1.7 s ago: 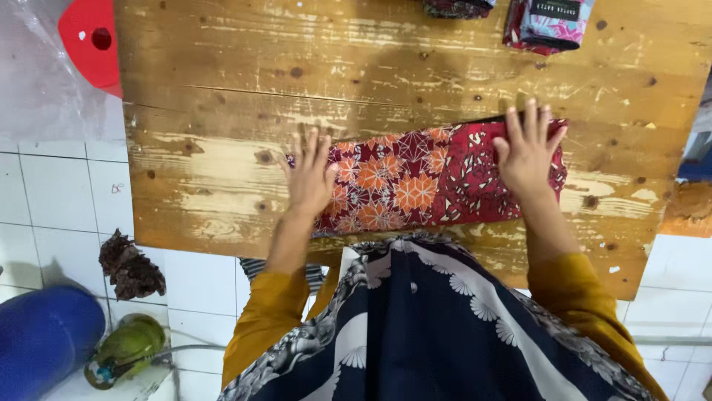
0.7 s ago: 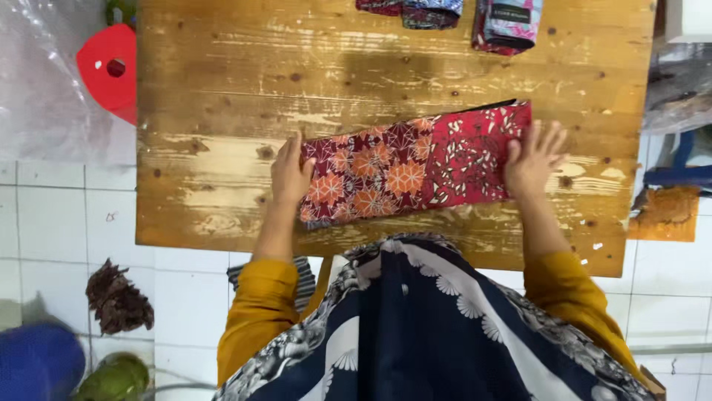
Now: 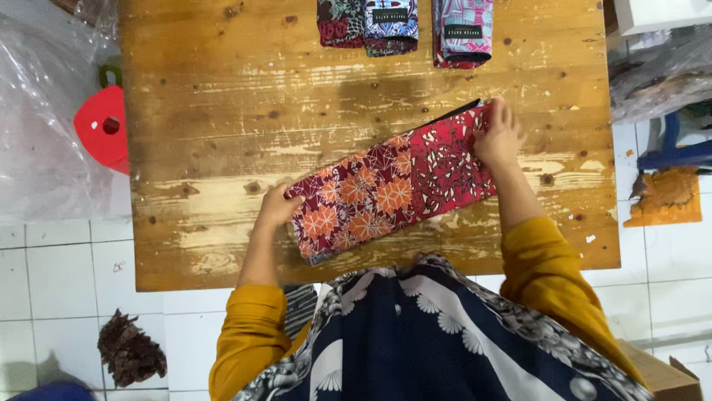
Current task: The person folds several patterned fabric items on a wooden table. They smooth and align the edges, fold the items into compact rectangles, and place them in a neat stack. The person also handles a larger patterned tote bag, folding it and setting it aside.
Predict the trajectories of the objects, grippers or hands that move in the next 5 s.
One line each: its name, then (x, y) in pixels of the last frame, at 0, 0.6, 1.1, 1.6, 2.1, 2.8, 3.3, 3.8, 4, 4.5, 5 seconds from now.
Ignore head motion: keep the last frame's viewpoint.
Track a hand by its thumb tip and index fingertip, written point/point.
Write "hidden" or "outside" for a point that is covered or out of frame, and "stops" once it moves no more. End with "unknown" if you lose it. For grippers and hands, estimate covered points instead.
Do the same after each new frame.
red, orange and blue patterned batik cloth: (395, 184) (396, 173) (369, 180) (323, 157) (310, 146) (320, 148) (312, 132) (311, 133) (313, 126) (306, 149) (299, 136)
left hand: (305, 198)/(298, 187) (320, 245)/(311, 245) (323, 277)/(321, 278) (323, 270)/(320, 273) (345, 240)/(334, 216) (321, 241)/(335, 213) (320, 211)/(318, 209) (312, 201)/(314, 204) (317, 194)/(317, 201) (325, 223)/(319, 196) (325, 211)/(313, 201)
right hand: (476, 128)/(497, 93) (431, 77)/(438, 54) (353, 80)/(346, 59) (287, 108)/(286, 86) (321, 173)/(314, 146) (406, 217)/(386, 210) (380, 206)/(378, 171) (373, 157)/(381, 162) (361, 215)/(344, 183) (375, 199)/(343, 188) (368, 172)/(364, 162)

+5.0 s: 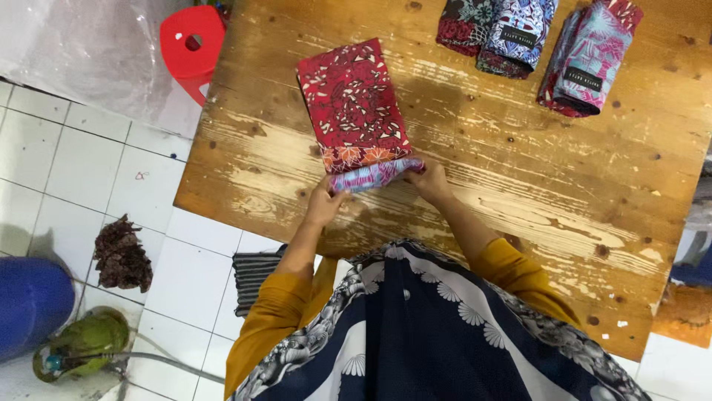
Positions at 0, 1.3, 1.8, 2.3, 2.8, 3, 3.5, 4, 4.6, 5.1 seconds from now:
red, orange and blue patterned batik cloth: (356, 117) (384, 132) (381, 149) (376, 152) (379, 158) (376, 161) (377, 160) (373, 174) (376, 190) (378, 195)
left hand: (349, 195)/(341, 181) (357, 171)/(381, 146) (357, 172)/(395, 134) (356, 178)/(386, 136) (351, 178)/(376, 138) (358, 181)/(362, 140) (357, 171)/(359, 143) (371, 187)/(370, 189) (355, 195)/(345, 181) (353, 194)/(340, 180)
right hand: (404, 176)/(404, 165) (396, 171)/(395, 170) (402, 113)/(398, 90) (403, 130)/(388, 114) (404, 158)/(383, 137) (398, 160)/(385, 139) (400, 142)/(395, 124) (394, 180)/(381, 168) (400, 199)/(404, 167) (389, 225)/(388, 191)

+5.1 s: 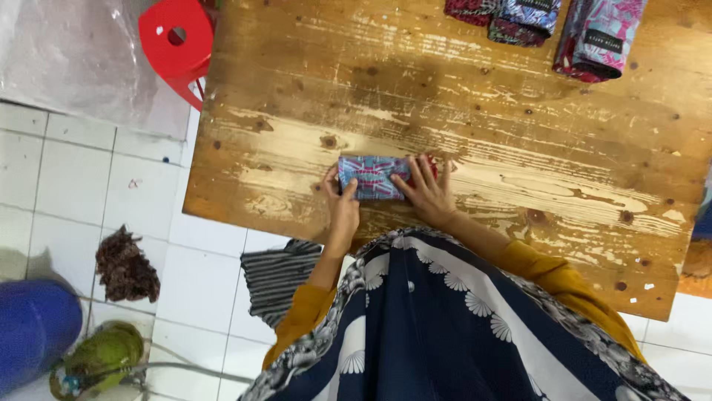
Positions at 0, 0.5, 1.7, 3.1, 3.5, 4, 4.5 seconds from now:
red, orange and blue patterned batik cloth: (382, 178) (380, 182) (382, 184) (393, 187) (389, 217) (440, 159) (480, 178)
left hand: (354, 180)/(338, 168) (352, 182)/(333, 160) (361, 190)/(341, 158) (377, 189)/(377, 176) (370, 213)/(374, 201) (432, 169)/(433, 152) (487, 138)/(489, 108)
right hand: (397, 207)/(392, 173) (400, 204)/(393, 179) (404, 183)/(401, 153) (415, 200)/(408, 167) (405, 223)/(397, 201) (451, 182)/(446, 173) (488, 202)/(481, 194)

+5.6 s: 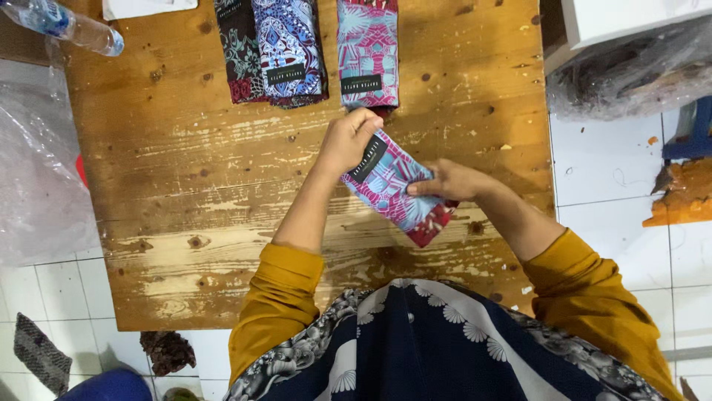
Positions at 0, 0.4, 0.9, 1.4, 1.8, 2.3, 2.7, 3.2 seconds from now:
red, orange and blue patterned batik cloth: (397, 185) (403, 162) (424, 142) (436, 124) (432, 153) (426, 69) (408, 62) (406, 58)
left hand: (382, 123)/(380, 124) (380, 141)/(385, 133) (423, 173)/(411, 147) (424, 149)/(397, 120) (410, 140)/(420, 139) (421, 110)/(421, 76) (429, 138)/(432, 98) (431, 129)/(429, 93)
right hand: (413, 191)/(411, 182) (424, 172)/(426, 168) (429, 125)/(426, 122) (441, 123)/(447, 113) (449, 148)/(433, 133) (434, 33)/(440, 17) (409, 18)/outside (408, 31)/outside

